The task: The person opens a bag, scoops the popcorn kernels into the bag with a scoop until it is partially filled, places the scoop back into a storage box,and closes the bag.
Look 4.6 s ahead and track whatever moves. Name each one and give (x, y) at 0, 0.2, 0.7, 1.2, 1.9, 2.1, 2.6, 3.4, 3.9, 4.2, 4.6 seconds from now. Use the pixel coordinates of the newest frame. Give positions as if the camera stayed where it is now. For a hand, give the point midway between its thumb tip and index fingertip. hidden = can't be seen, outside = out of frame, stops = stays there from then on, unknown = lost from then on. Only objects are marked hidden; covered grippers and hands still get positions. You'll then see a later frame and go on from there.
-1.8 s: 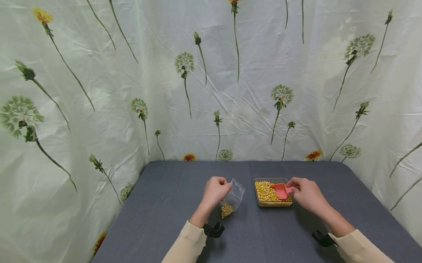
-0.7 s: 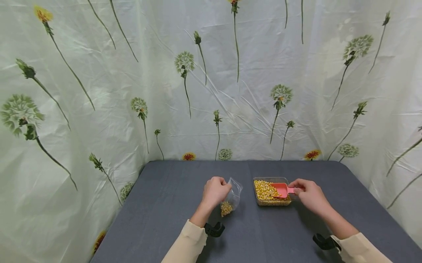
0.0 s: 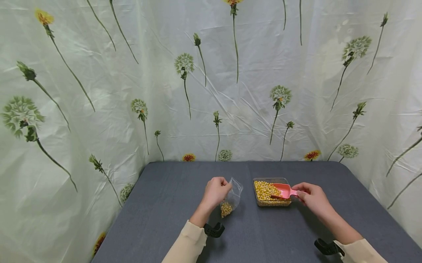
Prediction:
pink plastic scoop: (283, 191) (283, 191) (283, 190) (283, 189) (284, 187) (284, 186) (282, 184) (274, 183) (267, 183) (263, 183) (259, 183)
right hand: (295, 193) (296, 193) (296, 193) (296, 191) (297, 189) (297, 188) (296, 186) (286, 184) (280, 183) (276, 183) (271, 183)

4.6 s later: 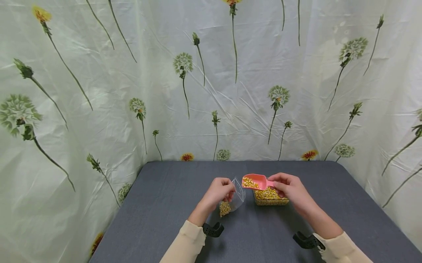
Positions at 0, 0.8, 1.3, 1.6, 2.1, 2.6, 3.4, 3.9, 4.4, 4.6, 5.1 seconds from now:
pink plastic scoop: (257, 183) (252, 188) (249, 190) (247, 192) (248, 191) (247, 190) (245, 187) (253, 184) (263, 182) (267, 182) (275, 184)
right hand: (269, 182) (265, 187) (260, 189) (259, 190) (259, 189) (257, 188) (256, 186) (265, 184) (276, 183) (280, 183) (287, 183)

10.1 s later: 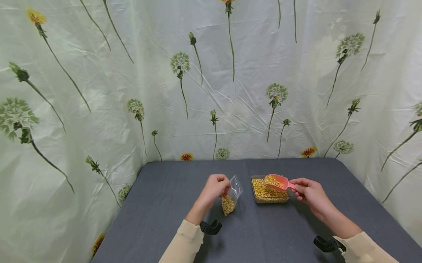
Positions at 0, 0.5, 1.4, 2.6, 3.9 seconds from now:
pink plastic scoop: (278, 183) (278, 180) (272, 178) (255, 180) (245, 185)
right hand: (291, 185) (292, 182) (286, 180) (268, 181) (257, 185)

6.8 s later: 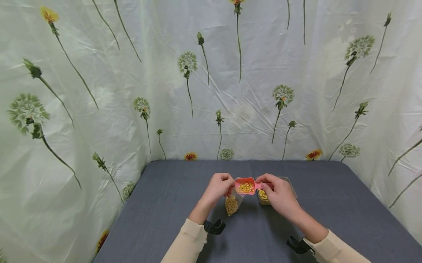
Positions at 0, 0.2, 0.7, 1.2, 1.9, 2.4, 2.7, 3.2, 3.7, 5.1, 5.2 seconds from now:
pink plastic scoop: (247, 186) (247, 186) (246, 185) (246, 186) (249, 185) (254, 182) (261, 179) (271, 182) (280, 183) (277, 188) (276, 188)
right hand: (257, 185) (257, 185) (256, 185) (256, 187) (259, 188) (265, 185) (274, 181) (284, 183) (290, 183) (285, 185) (283, 186)

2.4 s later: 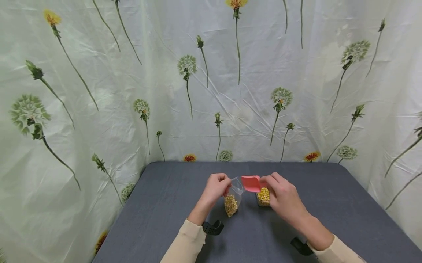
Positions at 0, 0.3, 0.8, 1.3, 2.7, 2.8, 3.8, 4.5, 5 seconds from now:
pink plastic scoop: (253, 183) (259, 180) (270, 183) (278, 184) (276, 189) (274, 189) (280, 190) stops
right hand: (264, 186) (272, 182) (282, 184) (289, 184) (283, 187) (281, 187) (291, 189) stops

